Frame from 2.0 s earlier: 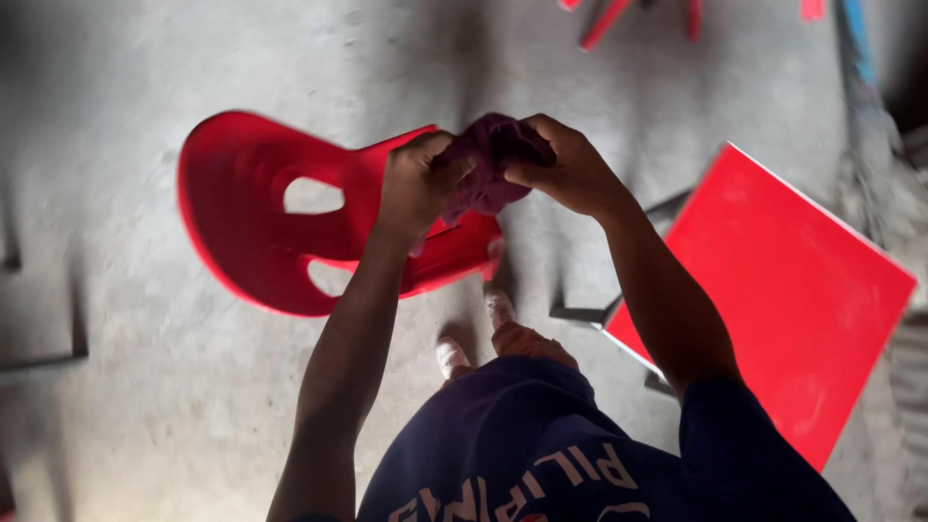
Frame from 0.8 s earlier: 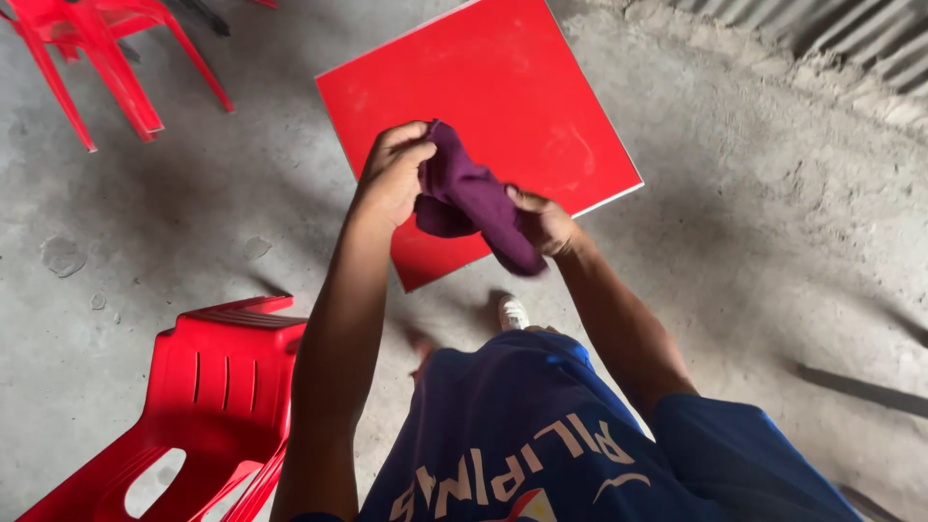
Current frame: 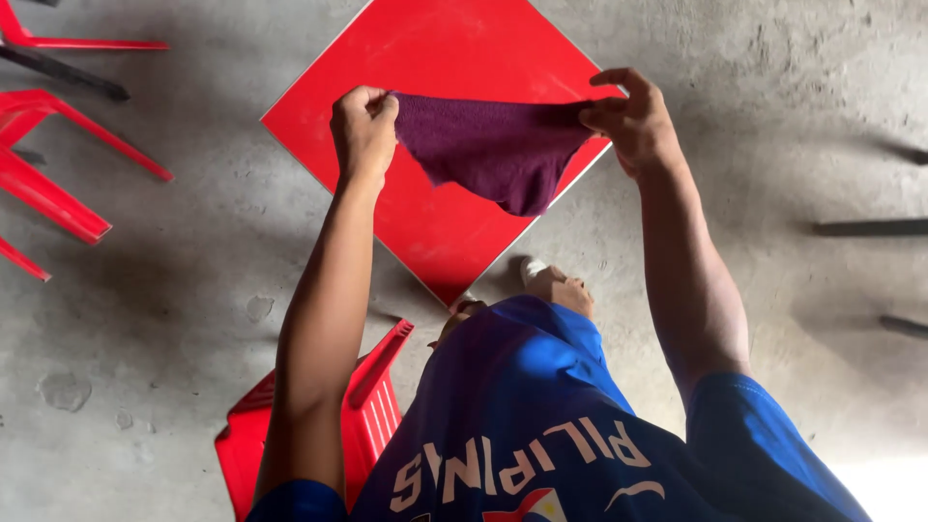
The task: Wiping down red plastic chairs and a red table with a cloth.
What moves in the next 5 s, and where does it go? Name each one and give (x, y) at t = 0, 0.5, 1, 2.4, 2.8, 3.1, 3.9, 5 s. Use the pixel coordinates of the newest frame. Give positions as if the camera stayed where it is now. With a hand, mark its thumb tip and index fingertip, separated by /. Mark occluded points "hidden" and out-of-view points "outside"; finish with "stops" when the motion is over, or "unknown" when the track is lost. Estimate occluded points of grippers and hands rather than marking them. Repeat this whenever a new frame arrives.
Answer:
purple cloth: (493, 146) (511, 74) (504, 64) (502, 157) (497, 170) (505, 171) hidden (456, 223)
left hand: (393, 96)/(389, 98) (436, 66)/(438, 40) (450, 3)/outside (459, 152)/(470, 158) (498, 147)/(514, 135) (482, 171)/(506, 159) unknown
right hand: (584, 120)/(592, 78) (599, 87)/(600, 71) (605, 86)/(607, 85) (493, 207)/(494, 198) (510, 211)/(530, 205) (488, 184)/(514, 172) (580, 107)/(583, 111) (441, 236)/(467, 226)

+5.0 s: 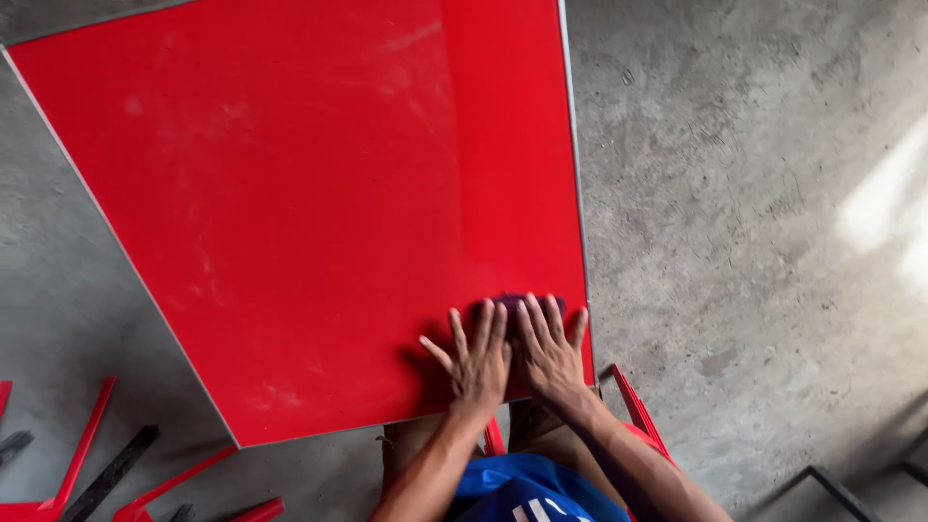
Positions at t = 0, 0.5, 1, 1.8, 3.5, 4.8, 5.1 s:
purple cloth: (515, 318) (401, 64) (434, 199) (471, 355) hidden (495, 82) outside
left hand: (506, 344)/(500, 308) (393, 112)/(373, 49) (381, 71)/(372, 33) (464, 383)/(460, 350) (450, 164)/(452, 143) (489, 123)/(474, 62) (449, 15)/outside
right hand: (518, 346)/(527, 306) (410, 103)/(410, 45) unknown

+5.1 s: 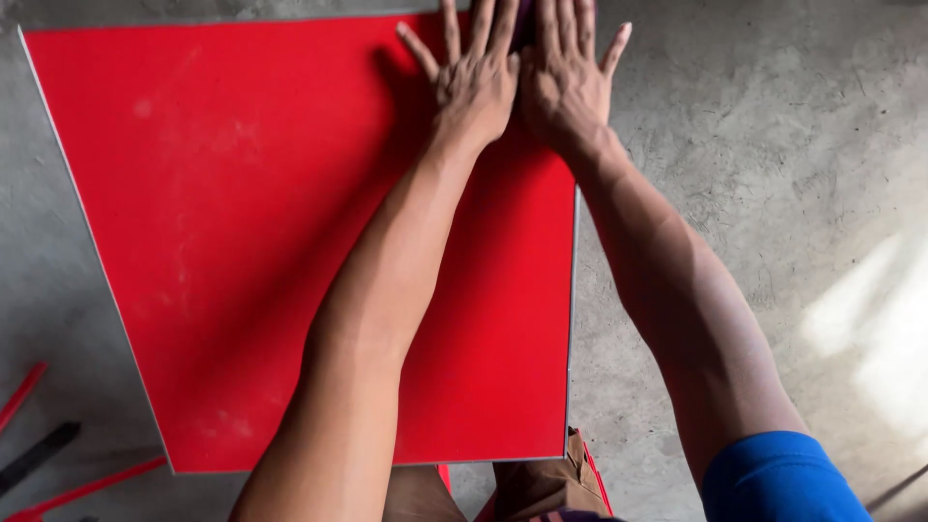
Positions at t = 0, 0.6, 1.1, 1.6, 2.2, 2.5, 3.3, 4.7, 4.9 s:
purple cloth: (525, 20) (448, 173) (395, 279) (402, 357) (276, 50) (292, 165) (324, 388) hidden (168, 127)
left hand: (511, 59)/outside (377, 50)/(369, 23) (385, 309)/(372, 264) (393, 391)/(384, 351) (268, 92)/(241, 31) (275, 44)/(273, 25) (321, 416)/(313, 379) (167, 63)/(160, 28) (161, 160)/(135, 114)

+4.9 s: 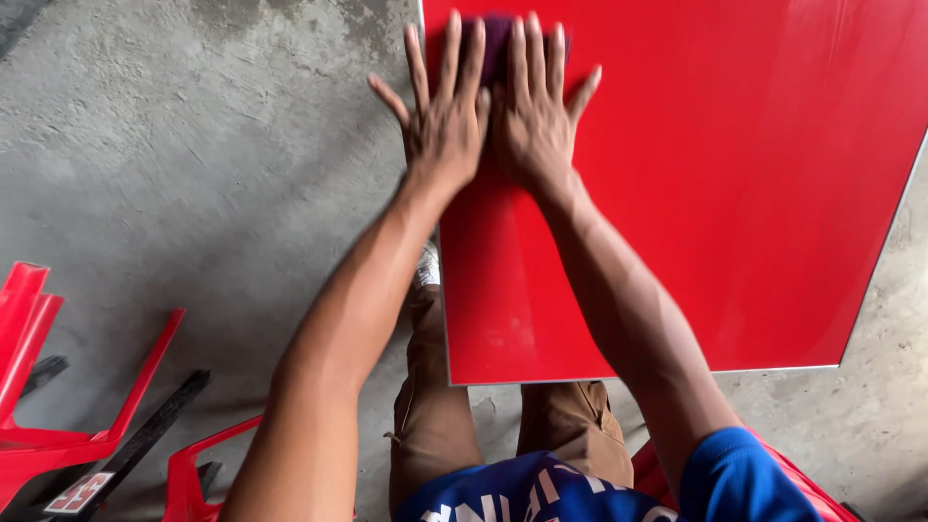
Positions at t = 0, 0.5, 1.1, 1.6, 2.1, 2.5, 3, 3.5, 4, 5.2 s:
purple cloth: (500, 49) (495, 341) (480, 116) outside outside outside (612, 55) (474, 280) (699, 242) (712, 309)
left hand: (484, 90)/(477, 32) (488, 370)/(484, 331) (468, 157)/(455, 99) outside outside (880, 23)/outside (587, 100)/(600, 34) (462, 310)/(460, 264) (676, 268)/(689, 222) (690, 330)/(706, 288)
right hand: (497, 89)/(521, 39) (494, 369)/(516, 332) (475, 157)/(499, 97) outside outside (899, 20)/outside (592, 99)/(644, 53) (484, 312)/(503, 271) (692, 266)/(730, 237) (695, 328)/(736, 297)

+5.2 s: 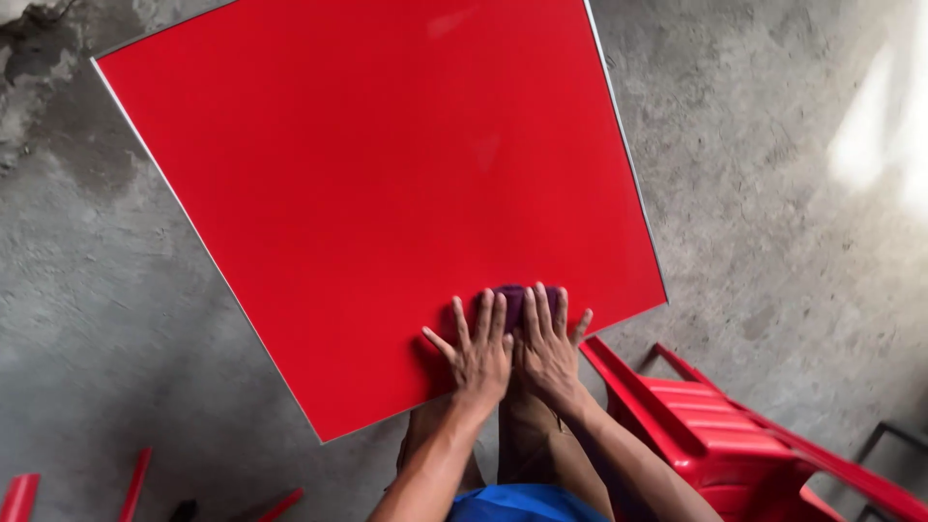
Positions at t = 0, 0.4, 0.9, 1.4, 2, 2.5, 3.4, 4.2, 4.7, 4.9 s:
purple cloth: (518, 309) (440, 102) (496, 0) (631, 291) (464, 115) (430, 181) (377, 286) (193, 122) (334, 381) (346, 380)
left hand: (509, 334)/(498, 294) (442, 138)/(415, 93) (490, 29)/outside (622, 319)/(617, 277) (468, 154)/(442, 108) unknown
right hand: (515, 330)/(534, 292) (448, 132)/(454, 80) (501, 33)/outside (628, 317)/(649, 276) (471, 147)/(475, 95) (432, 106)/(430, 73) (389, 315)/(389, 268) (204, 147)/(206, 97) (351, 410)/(341, 365) (370, 407)/(359, 367)

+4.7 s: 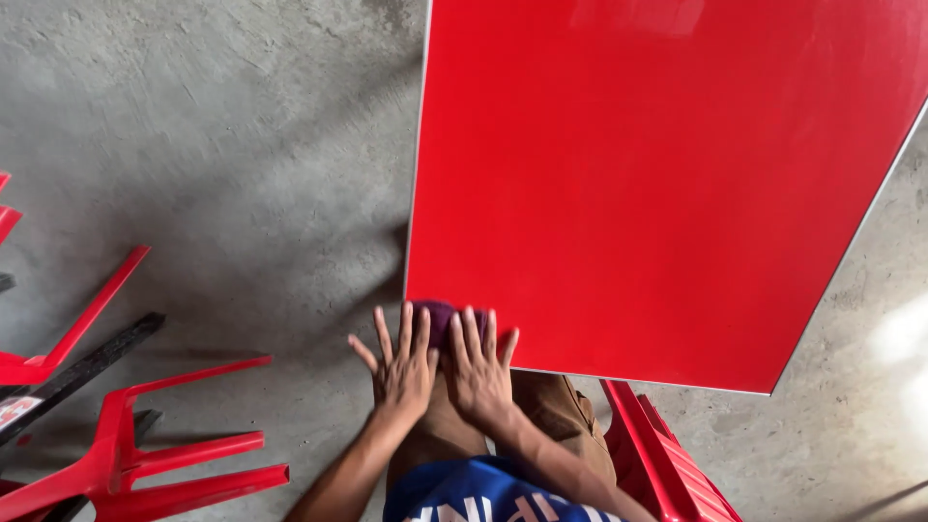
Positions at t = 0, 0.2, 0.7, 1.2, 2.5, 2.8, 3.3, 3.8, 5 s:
purple cloth: (442, 323) (450, 327) (604, 88) hidden (707, 196) (798, 56) (783, 75) outside hidden
left hand: (436, 344)/(422, 305) (446, 348)/(434, 309) (584, 119)/(598, 54) outside (690, 219)/(698, 170) (758, 83)/(789, 20) (725, 74)/(755, 47) (824, 26)/outside (465, 0)/outside
right hand: (447, 361)/(460, 313) (462, 365)/(469, 322) (590, 133)/(629, 89) outside (695, 234)/(721, 187) (776, 101)/(813, 45) (826, 74)/(847, 22) (887, 43)/outside (499, 11)/outside

